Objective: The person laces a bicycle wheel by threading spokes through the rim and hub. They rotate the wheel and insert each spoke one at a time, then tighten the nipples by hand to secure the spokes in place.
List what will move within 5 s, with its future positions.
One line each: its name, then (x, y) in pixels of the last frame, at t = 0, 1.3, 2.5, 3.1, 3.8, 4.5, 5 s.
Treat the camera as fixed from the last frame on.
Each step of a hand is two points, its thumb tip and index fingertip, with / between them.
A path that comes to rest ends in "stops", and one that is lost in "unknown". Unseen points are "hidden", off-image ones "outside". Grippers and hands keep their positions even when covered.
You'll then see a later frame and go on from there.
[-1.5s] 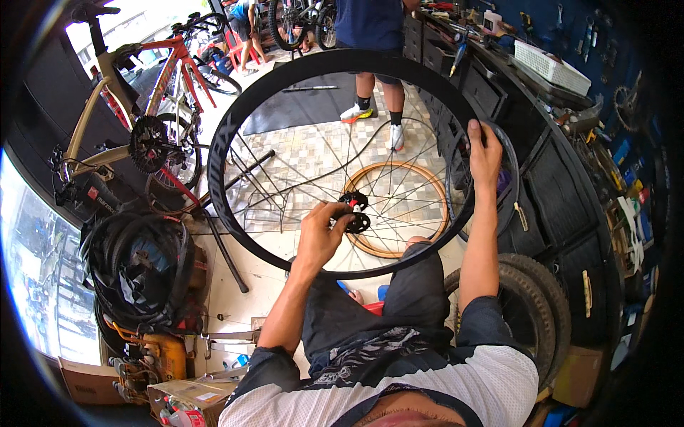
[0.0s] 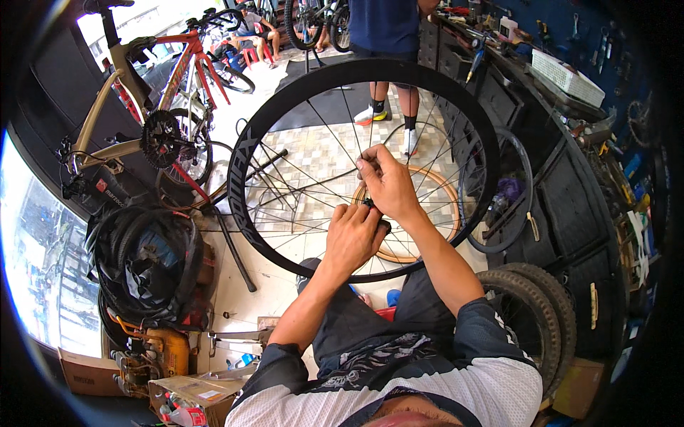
thin black spoke: hidden hidden hidden (406, 162) (396, 179) (405, 166) (401, 177)
left hand: (383, 226)/(375, 220) (386, 211)/(379, 214) (394, 216)/(381, 220) (392, 217)/(381, 220) (396, 215)/(383, 213) (394, 215)/(383, 211) (397, 224)/(387, 225)
right hand: (359, 164)/(363, 160) (365, 166)/(362, 162) (377, 179)/(385, 176) (400, 158)/(411, 153) (384, 177)/(396, 175) (399, 166)/(404, 163) (393, 176)/(400, 173)

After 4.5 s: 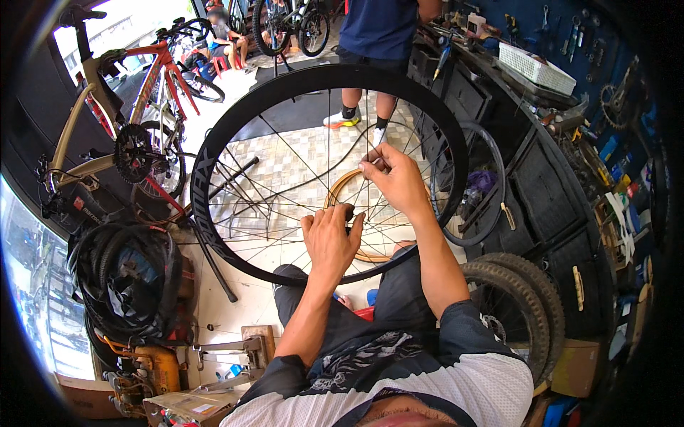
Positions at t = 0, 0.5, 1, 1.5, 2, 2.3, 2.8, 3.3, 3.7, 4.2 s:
thin black spoke: (369, 165) (365, 177) (367, 173) (365, 170) (367, 170) (369, 175) (387, 222) (389, 228) (386, 228) (389, 236)
left hand: (361, 215)/(350, 212) (365, 223)/(355, 225) (370, 228)/(360, 224) (364, 227)/(357, 226) (367, 227)/(360, 226) (359, 229)/(353, 216) (323, 226)/(321, 210) (323, 220)/(322, 201) (329, 221)/(319, 198) (324, 214)/(318, 205)
right hand: (362, 166)/(368, 162) (357, 176)/(364, 173) (357, 169)/(367, 169) (359, 165)/(363, 165) (361, 164)/(358, 161) (360, 173)/(365, 170) (380, 237)/(376, 214) (376, 236)/(369, 216) stops

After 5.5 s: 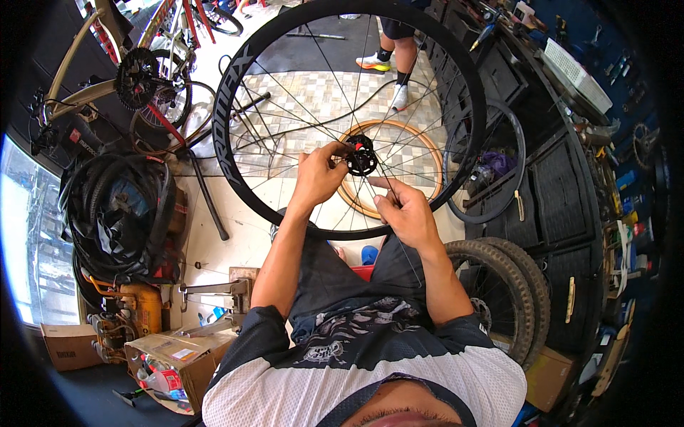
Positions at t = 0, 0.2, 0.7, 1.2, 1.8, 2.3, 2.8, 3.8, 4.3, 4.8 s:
thin black spoke: (397, 205) (396, 205) (371, 200) (363, 205) (360, 204) (350, 177) (341, 181) (351, 150) (310, 105) (317, 90)
left hand: (343, 164)/(349, 151) (344, 165)/(349, 151) (343, 171)/(351, 153) (341, 170)/(350, 153) (341, 168)/(353, 152) (340, 172)/(346, 150) (343, 176)/(347, 155) (344, 180)/(348, 156) (351, 175)/(348, 162) (353, 165)/(344, 155)
right hand: (377, 199)/(370, 182) (377, 200)/(371, 183) (360, 192)/(365, 170) (354, 179)/(361, 163) (362, 228)/(362, 213) (351, 174)/(367, 166) (348, 175)/(361, 163) (359, 158)/(365, 145) (307, 91)/(310, 54) (324, 84)/(316, 56)

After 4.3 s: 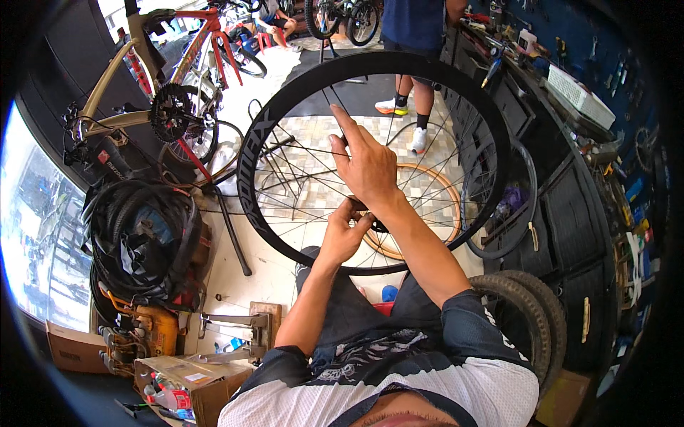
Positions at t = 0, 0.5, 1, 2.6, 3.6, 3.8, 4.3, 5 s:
black Promax bicycle wheel: (373, 173) (375, 173) (379, 172) (393, 186) (386, 177) (380, 171) stops
thin black spoke: (337, 153) (342, 140) (400, 141) (407, 179) hidden hidden hidden hidden
left hand: (373, 216)/(370, 205) (374, 207)/(367, 198) (387, 213)/(379, 196) (332, 224)/(334, 205) (348, 221)/(333, 195) (349, 215)/(331, 189) (385, 211)/(364, 189) (377, 200)/(369, 185)
right hand: (333, 140)/(336, 107) (348, 135)/(341, 109) (400, 146)/(410, 122) (408, 183)/(399, 179) (405, 183)/(401, 158) (532, 131)/(537, 115) (391, 227)/(383, 213) (375, 277)/(360, 272)

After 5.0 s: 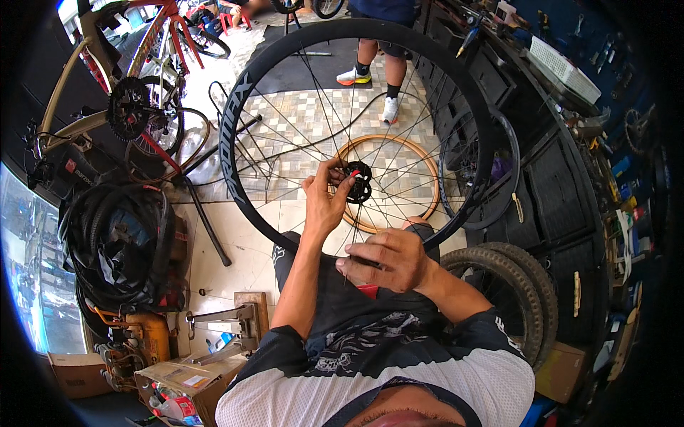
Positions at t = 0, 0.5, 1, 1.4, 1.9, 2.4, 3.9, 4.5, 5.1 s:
thin black spoke: hidden hidden (352, 131) (353, 129) (366, 116) (358, 111) (363, 111) stops
left hand: (353, 180)/(342, 164) (352, 182)/(344, 166) (352, 193)/(348, 172) (309, 64)/(295, 65) (323, 28)/(342, 41) (332, 57)/(339, 55) (347, 58)/(351, 58) (349, 50)/(351, 57) (347, 50)/(353, 54)
right hand: (358, 268)/(341, 265) (433, 170)/(435, 160) (355, 132)/(352, 122) (363, 145)/(351, 142) (373, 144)/(365, 141) (358, 135)/(365, 107) (362, 136)/(371, 123) stops

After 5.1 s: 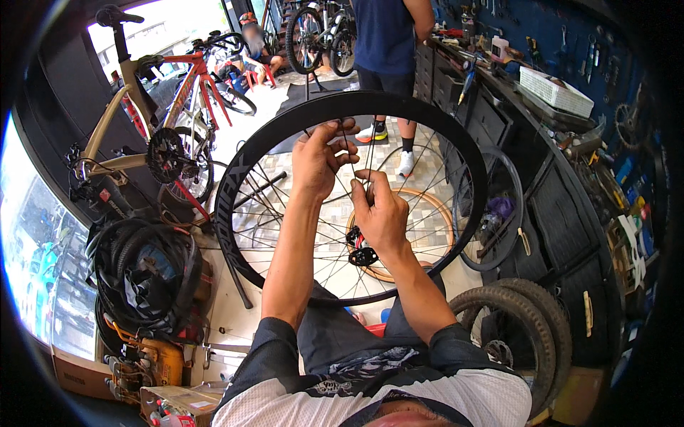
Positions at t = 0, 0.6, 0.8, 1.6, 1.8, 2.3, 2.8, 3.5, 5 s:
left hand: (335, 121)/(343, 122) (335, 121)/(342, 121) (339, 126)/(344, 125) (342, 127)/(344, 121) (339, 123)/(346, 123) (337, 123)/(343, 122) (349, 174)/(327, 148) (395, 109)/(394, 117) (399, 120)/(396, 123)
right hand: (354, 184)/(362, 175) (353, 181)/(362, 174) (355, 182)/(364, 175) (355, 182)/(362, 176) (355, 181)/(363, 175) (354, 179)/(361, 174) (357, 188)/(366, 187) (385, 194)/(393, 171) (387, 185)/(393, 158)

